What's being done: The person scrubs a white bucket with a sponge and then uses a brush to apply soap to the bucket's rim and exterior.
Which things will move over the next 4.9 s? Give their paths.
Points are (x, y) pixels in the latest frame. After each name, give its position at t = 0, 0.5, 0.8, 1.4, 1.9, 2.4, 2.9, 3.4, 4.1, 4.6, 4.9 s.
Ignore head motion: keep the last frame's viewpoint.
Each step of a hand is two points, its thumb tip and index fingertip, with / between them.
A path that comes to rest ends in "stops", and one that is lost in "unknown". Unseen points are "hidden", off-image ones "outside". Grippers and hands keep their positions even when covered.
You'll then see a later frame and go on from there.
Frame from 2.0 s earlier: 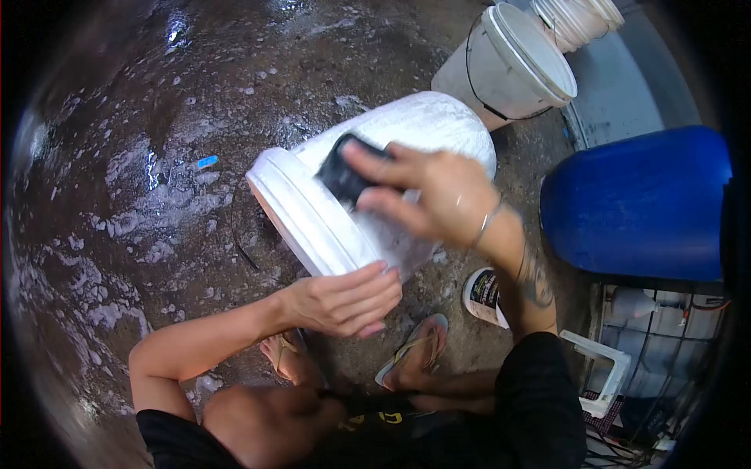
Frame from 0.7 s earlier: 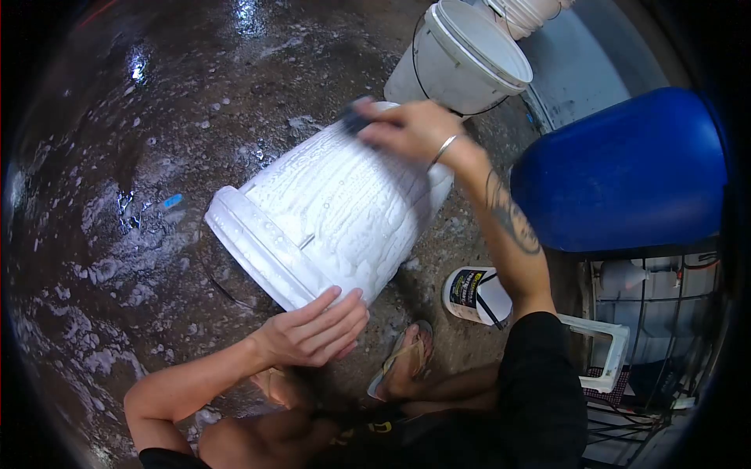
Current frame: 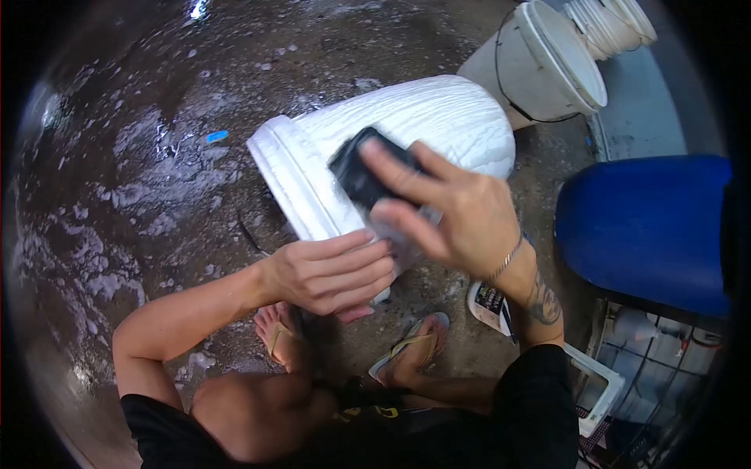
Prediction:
large white plastic bucket: (378, 170) (360, 179) (366, 197) (382, 202) (401, 195) (391, 175) (417, 141) (435, 150) (394, 139) (381, 127) (387, 125)
black scrub brush: (370, 170) (446, 99) (395, 97) (349, 159) (501, 108) (546, 306) hidden hidden (423, 117) (469, 69) (482, 59)
left hand: (370, 294)/(379, 268) (362, 287)/(370, 251) (383, 321)/(398, 293) (383, 330)/(404, 310) (385, 327)/(407, 311) (287, 157)/(292, 114) (335, 83)/(336, 51) (370, 202)/(411, 186) (367, 170)/(381, 151) (349, 152)/(369, 129) (361, 158)/(379, 138)
right hand: (387, 208)/(370, 149) (445, 114)/(449, 89) (398, 113)/(400, 91) (372, 178)/(355, 137) (507, 111)/(509, 102) (556, 317)/(553, 296) (494, 312)/(495, 304) (490, 313)/(491, 296) (437, 153)/(443, 100) (462, 94)/(462, 69) (477, 70)/(481, 56)

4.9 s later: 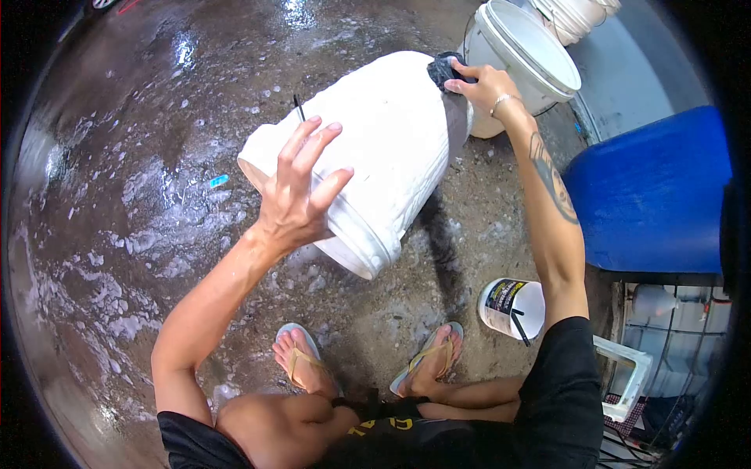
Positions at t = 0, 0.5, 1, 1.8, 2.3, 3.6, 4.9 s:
large white plastic bucket: (358, 155) (364, 156) (369, 151) (363, 154) (369, 158) (386, 172) (402, 162)
black scrub brush: (447, 72) (399, 87) (379, 106) (421, 126) (365, 141) (443, 64) (478, 83)
left hand: (343, 186)/(349, 168) (363, 195)/(369, 178) (361, 187)/(368, 170) (344, 178)/(329, 129) (385, 203)/(403, 187) (428, 263)/(430, 251) (422, 254)/(422, 244)
right hand: (444, 83)/(446, 68) (403, 114)/(398, 82) (399, 130)/(382, 98) (429, 152)/(422, 118) (401, 139)/(383, 106) (431, 72)/(439, 56) (474, 89)/(477, 76)

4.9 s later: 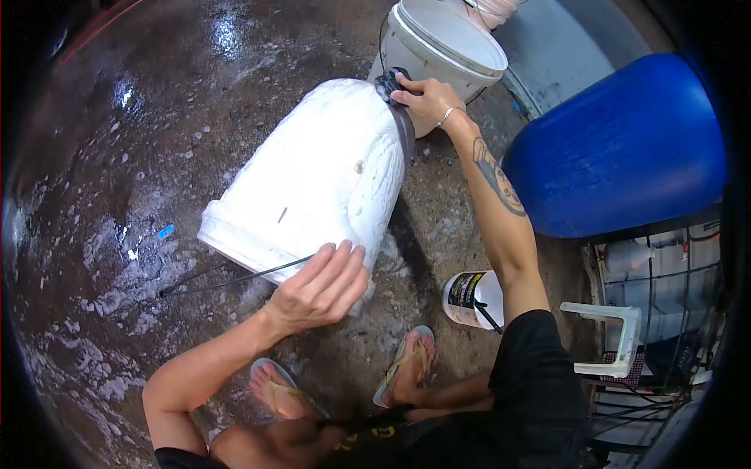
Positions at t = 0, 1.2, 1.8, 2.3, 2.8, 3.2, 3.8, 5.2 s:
large white plastic bucket: (317, 188) (326, 209) (322, 228) (324, 212) (317, 187) (320, 172) (301, 164) (332, 186)
black scrub brush: (393, 86) (361, 89) (267, 162) (356, 104) (411, 90) (522, 261) hidden (502, 296)
left hand: (355, 274)/(352, 265) (388, 313)/(390, 285) (386, 323)/(393, 295) (371, 314)/(375, 290) (346, 282)/(355, 274) (272, 207)/(285, 199) (204, 212)/(230, 166) (288, 220)/(276, 171)
right hand: (389, 94)/(392, 79) (361, 101)/(359, 85) (286, 173)/(274, 149) (361, 119)/(362, 98) (407, 92)/(414, 79) (530, 270)/(525, 244) (479, 304)/(478, 272) (500, 310)/(495, 279)

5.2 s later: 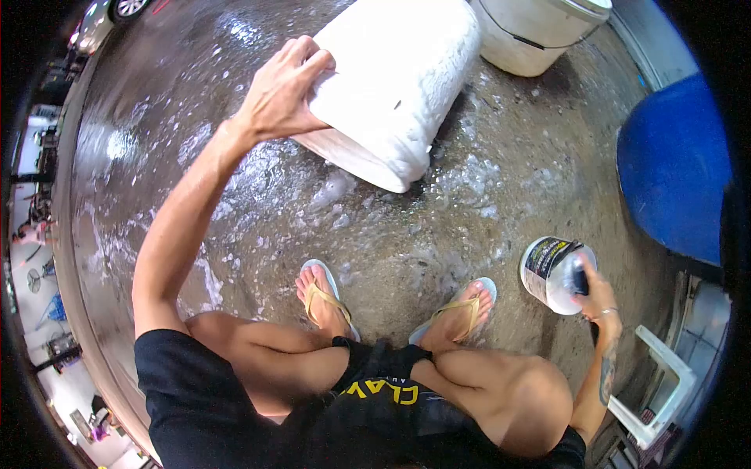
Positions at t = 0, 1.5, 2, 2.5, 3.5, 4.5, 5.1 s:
large white plastic bucket: (387, 82) (446, 84) (456, 88) (457, 92) (488, 89) (404, 86) (347, 89)
black scrub brush: (581, 279) (506, 160) (516, 192) (508, 147) (466, 142) (458, 174) (413, 157)
left hand: (338, 110)/(327, 63) (416, 138)/(429, 92) (429, 141)/(449, 98) (389, 128)/(385, 84) (431, 140)/(432, 99) (337, 80)/(345, 47) (264, 58)/(261, 38)
right hand: (574, 295)/(580, 256) (497, 183)/(507, 145) (504, 209)/(514, 177) (501, 178)/(521, 114) (476, 180)/(489, 117) (443, 192)/(473, 142) (393, 183)/(421, 120)

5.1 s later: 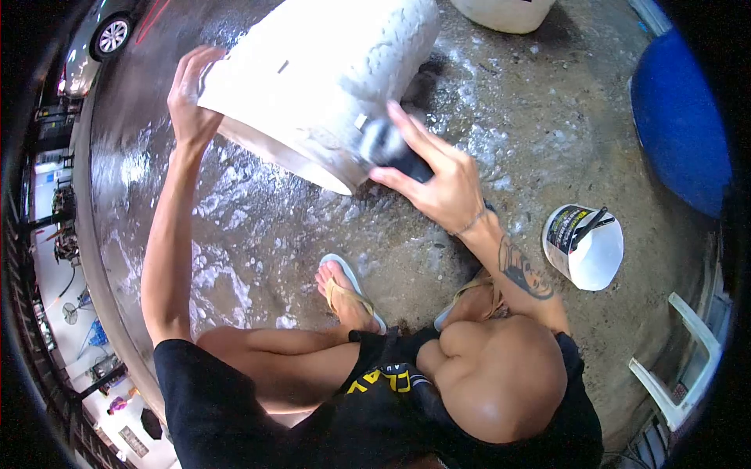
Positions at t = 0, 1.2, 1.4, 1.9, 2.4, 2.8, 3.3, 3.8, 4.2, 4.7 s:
large white plastic bucket: (319, 84) (360, 105) (350, 111) (343, 103) (330, 105) (327, 109) (361, 102) (357, 100) (329, 93) (298, 111)
black scrub brush: (391, 145) (393, 189) (394, 191) (441, 179) (361, 170) (426, 194) (408, 166) (397, 160) (343, 165) (374, 158)
left hand: (228, 76)/(219, 59) (326, 175)/(312, 139) (312, 177)/(289, 142) (290, 163)/(260, 133) (271, 164)/(239, 144) (286, 174)/(246, 131) (312, 167)/(301, 134) (304, 168)/(284, 140) (305, 161)/(300, 123) (270, 174)/(241, 149)
right hand: (375, 177)/(391, 105) (404, 219)/(403, 138) (406, 222)/(410, 144) (431, 202)/(447, 141) (364, 213)/(365, 141) (412, 210)/(436, 158) (396, 211)/(413, 121) (387, 202)/(397, 129) (341, 207)/(349, 129) (374, 191)/(387, 130)

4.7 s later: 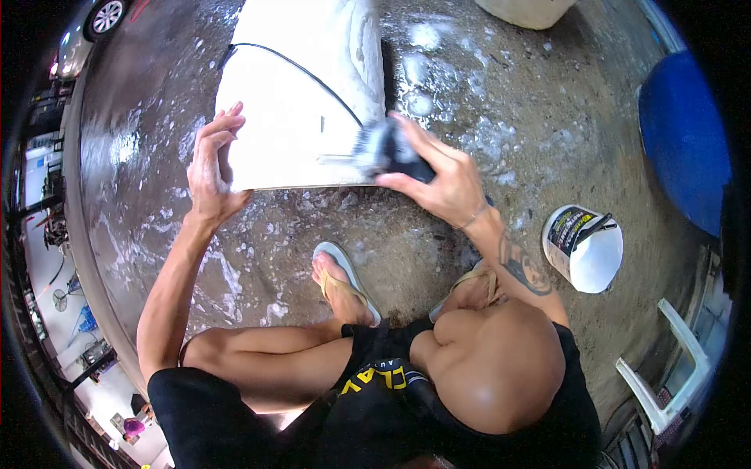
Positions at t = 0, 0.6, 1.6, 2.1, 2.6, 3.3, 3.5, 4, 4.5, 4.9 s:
large white plastic bucket: (303, 91) (302, 98) (372, 95) (409, 105) (405, 73) (404, 69) (400, 73) (336, 95) (398, 168) (384, 167)
black scrub brush: (391, 150) (408, 166) (649, 290) (590, 248) (607, 233) (607, 233) (607, 233) (607, 233) hidden hidden
thin black detailing brush: (593, 229) (593, 229) (593, 229) (589, 241) (586, 253) (566, 257) (566, 263) (623, 270) (487, 58) (482, 53)
left hand: (268, 160)/(237, 132) (250, 155)/(227, 134) (229, 113)/(224, 90) (258, 68)/(247, 53) (252, 19)/(245, 32) (286, 10)/outside (275, 12)/outside outside (382, 5)/outside outside
right hand: (383, 183)/(401, 118) (390, 190)/(412, 133) (601, 279)/(625, 251) (574, 225)/(571, 227) (569, 261)/(570, 248) (564, 257)/(565, 252) (567, 250)/(564, 244) (604, 256)/(595, 248) (457, 40)/(458, 26) (444, 26)/(451, 24)

